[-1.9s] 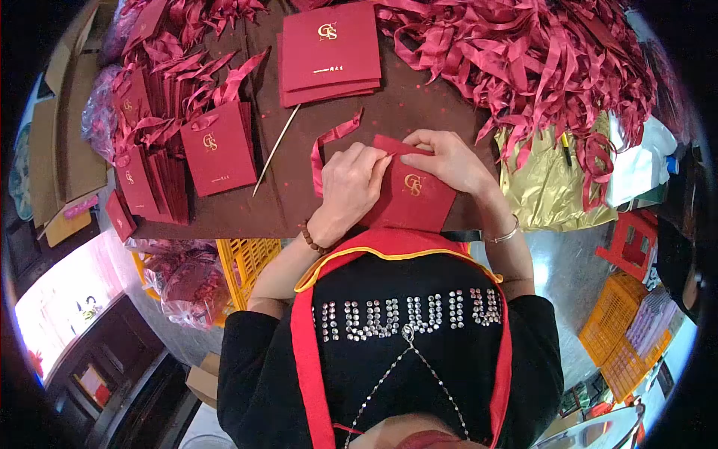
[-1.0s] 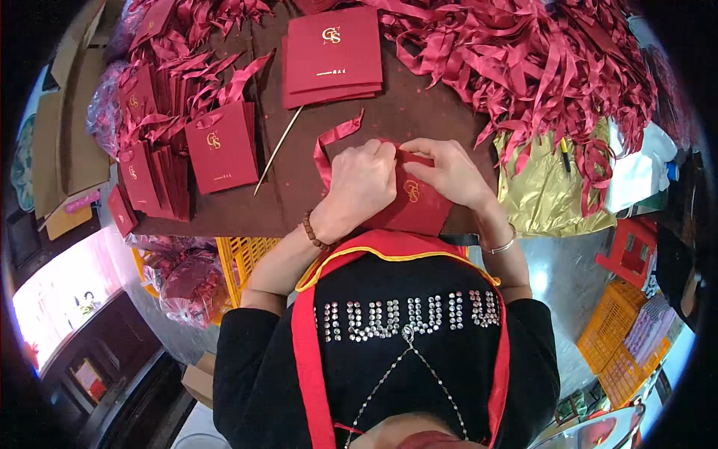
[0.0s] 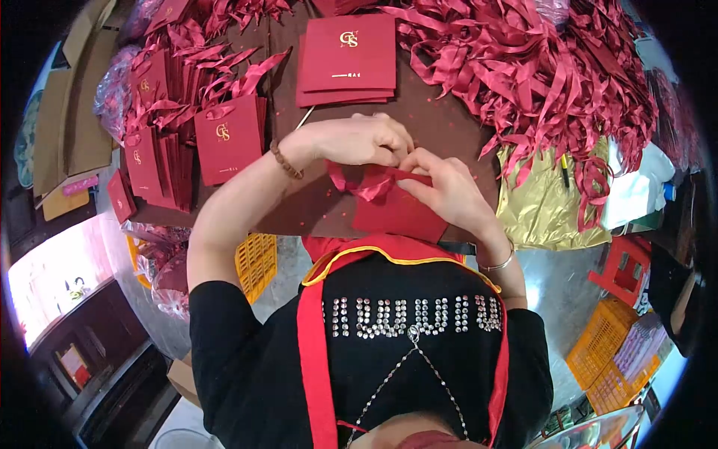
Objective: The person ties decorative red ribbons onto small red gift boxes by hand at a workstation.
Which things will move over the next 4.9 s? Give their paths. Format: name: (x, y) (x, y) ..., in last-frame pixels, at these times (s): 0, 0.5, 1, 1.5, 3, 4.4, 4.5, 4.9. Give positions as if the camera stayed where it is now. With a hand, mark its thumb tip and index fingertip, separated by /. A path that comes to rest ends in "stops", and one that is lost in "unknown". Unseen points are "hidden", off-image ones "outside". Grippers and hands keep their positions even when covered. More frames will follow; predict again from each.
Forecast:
red paper gift bag with gold logo: (401, 205) (398, 203) (389, 202) (392, 196) (394, 197) (397, 188) stops
red satin ribbon: (340, 183) (337, 180) (334, 174) (340, 172) (370, 157) (361, 166) (360, 167) (365, 163)
left hand: (396, 156)/(400, 155) (393, 179)/(395, 180) (412, 152)/(407, 156) (389, 109)/(394, 112) (371, 157)/(383, 134) (404, 205)/(408, 194) (401, 205)/(405, 195) (386, 226)/(397, 198)
right hand: (405, 183)/(408, 168) (403, 189)/(401, 171) (396, 193)/(388, 175) (400, 180)/(396, 159) (422, 185)/(423, 156) (439, 169)/(428, 170) (442, 168)/(430, 170) (445, 168)/(431, 170)

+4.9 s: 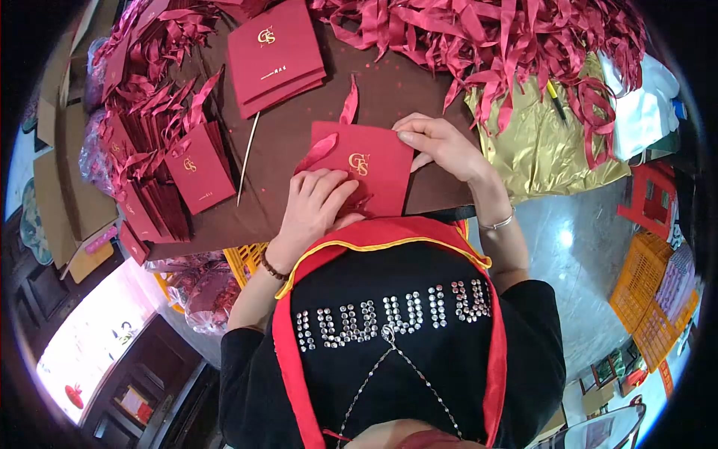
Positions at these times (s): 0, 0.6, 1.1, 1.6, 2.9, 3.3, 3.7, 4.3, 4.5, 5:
red paper gift bag with gold logo: (359, 172) (359, 172) (361, 171) (363, 171) (367, 172) (370, 172) (384, 173) (369, 178) (371, 185) (334, 200)
red satin ribbon: (313, 155) (311, 155) (316, 152) (317, 151) (306, 155) (309, 155) (306, 159) (295, 166) (288, 180) (333, 188)
left hand: (356, 212)/(354, 181) (362, 190)/(363, 180) (369, 167)/(370, 151) (371, 160)/(371, 155) (371, 148)/(365, 146) (374, 145)/(367, 144) (370, 158)/(372, 148) (365, 158)/(362, 154) (366, 158)/(357, 158) (334, 146)/(338, 144)
right hand: (401, 133)/(390, 139) (401, 134)/(390, 139) (401, 134)/(389, 138) (395, 145)/(389, 141) (392, 148)/(389, 139) (391, 149)/(389, 141) (399, 152)/(395, 138) (382, 154)/(380, 141) (381, 159)/(377, 148) (355, 181)/(357, 160)

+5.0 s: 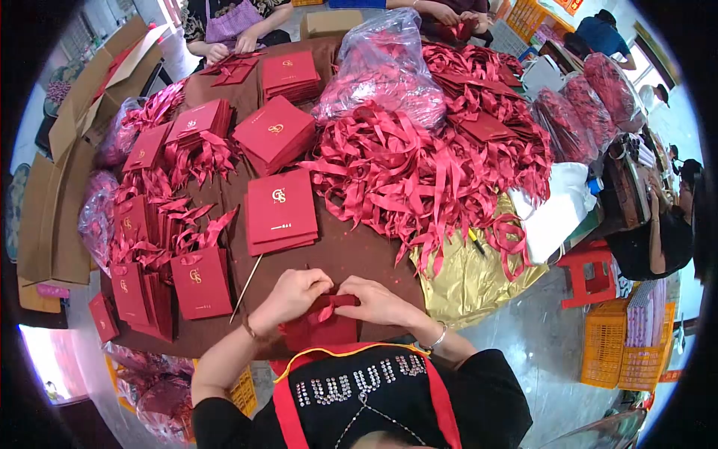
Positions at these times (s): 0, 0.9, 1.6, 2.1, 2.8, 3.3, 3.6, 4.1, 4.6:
red satin ribbon: (323, 314) (303, 331) (303, 325) (298, 334) (302, 336) (315, 328) (323, 313) (331, 296) (334, 295)
left hand: (327, 286)/(328, 286) (330, 305)/(330, 307) (331, 302)/(332, 306) (329, 306)/(323, 309) (332, 304)/(319, 305) (322, 251)/(319, 259) (377, 237)/(376, 239) (303, 305)/(301, 296) (311, 303)/(310, 296)
right hand: (339, 310)/(339, 297) (334, 322)/(340, 302) (337, 315)/(343, 302) (339, 314)/(339, 303) (340, 314)/(337, 313) (336, 316)/(334, 316) (338, 317)/(337, 315) (345, 304)/(342, 302) (344, 306)/(341, 303)

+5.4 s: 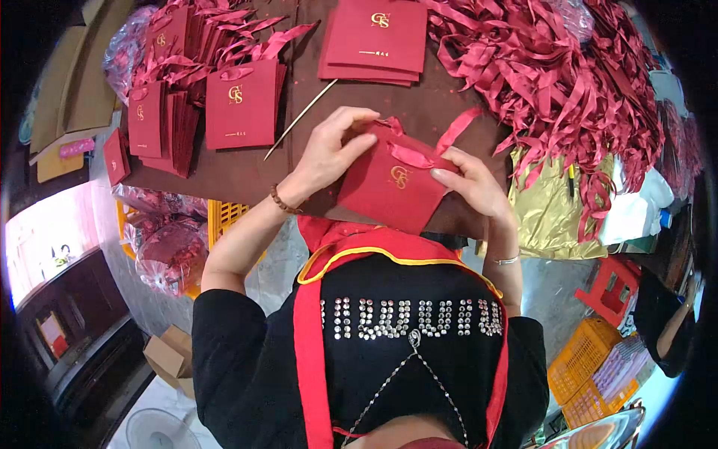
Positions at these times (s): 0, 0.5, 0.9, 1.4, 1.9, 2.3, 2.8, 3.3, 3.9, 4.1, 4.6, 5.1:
red paper gift bag with gold logo: (395, 182) (398, 193) (397, 197) (398, 197) (359, 146) (417, 171) (421, 172) (426, 176) stops
red satin ribbon: (413, 157) (417, 176) (398, 171) (397, 172) (391, 112) (398, 102) (414, 102) stops
red satin ribbon: hidden hidden hidden hidden hidden hidden hidden hidden (542, 164) (573, 172) (459, 147) (396, 150)
left hand: (369, 136)/(373, 117) (398, 145)/(391, 157) (389, 140)/(383, 147) (386, 134)/(382, 144) (337, 139)/(340, 108) (402, 153)/(409, 141) (386, 164)/(390, 142) (448, 116)/(453, 109) (543, 144)/(548, 144) (565, 143)/(578, 151) (375, 150)/(384, 154) (328, 142)/(334, 130)
right hand: (434, 174)/(430, 167) (442, 196)/(440, 183) (398, 156)/(393, 147) (398, 165)/(392, 161) (439, 115)/(433, 99) (455, 171)/(475, 138) (466, 172)/(482, 147) (487, 170)/(488, 162) (488, 171)/(487, 164) (508, 167)/(499, 158) (524, 134)/(505, 115) (473, 167)/(460, 172)

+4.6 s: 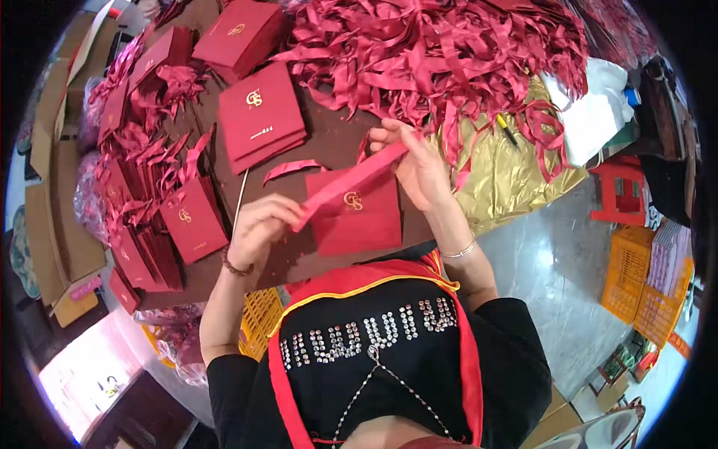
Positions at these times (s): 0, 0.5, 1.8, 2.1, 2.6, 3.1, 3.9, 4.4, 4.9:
red satin ribbon: (350, 182) (314, 206) (322, 250) (316, 250) (308, 259) (306, 256) (302, 252) (304, 259) (307, 266)
left hand: (282, 225)/(293, 222) (263, 225)/(263, 212) (269, 225)/(249, 225) (259, 229)/(245, 238) (301, 219)/(296, 219) (319, 220)/(318, 205) (303, 216)/(305, 206) (334, 200)/(331, 198) (333, 198)/(330, 199)
right hand: (408, 129)/(385, 121) (385, 184)/(378, 193) (347, 193)/(345, 184) (350, 188)/(343, 178) (349, 189)/(343, 180) (350, 188)/(339, 184) (354, 199)/(342, 186) stops

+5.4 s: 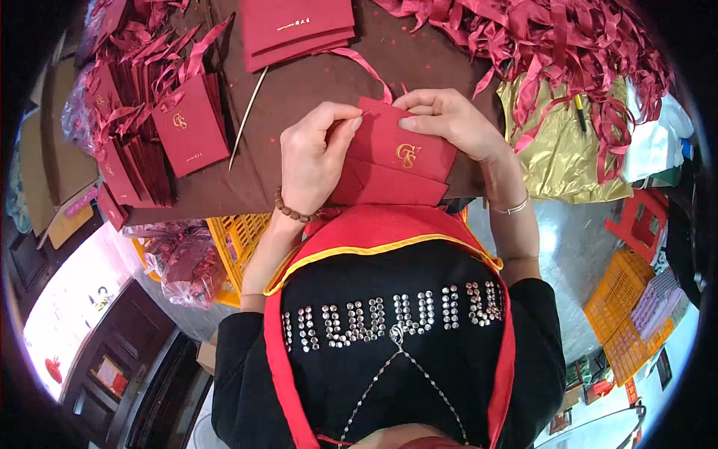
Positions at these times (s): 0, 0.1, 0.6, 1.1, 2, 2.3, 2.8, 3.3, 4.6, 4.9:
red paper gift bag with gold logo: (398, 156) (397, 157) (398, 160) (400, 161) (398, 166) (400, 166) (391, 171) (375, 186) (376, 136) (375, 135)
red satin ribbon: (368, 66) (368, 66) (368, 66) (368, 66) (368, 66) (368, 66) (368, 66) hidden (361, 53) (361, 50)
red satin ribbon: (328, 211) (327, 212) hidden hidden hidden hidden (364, 143) (346, 181) (336, 124) (318, 141)
left hand: (354, 124)/(352, 114) (355, 126)/(353, 117) (367, 131)/(370, 120) (378, 128)/(376, 128) (369, 137)/(375, 130) (381, 134)/(381, 125) (365, 115)/(362, 113) (350, 147)/(364, 142) (316, 73)/(310, 55) (316, 132)/(320, 107)
right hand: (404, 125)/(390, 112) (404, 124)/(390, 111) (401, 127)/(388, 112) (403, 127)/(388, 114) (399, 126)/(389, 117) (402, 123)/(389, 110) (396, 135)/(383, 114) (375, 164)/(371, 146) (377, 101)/(367, 80) (377, 98)/(366, 78)

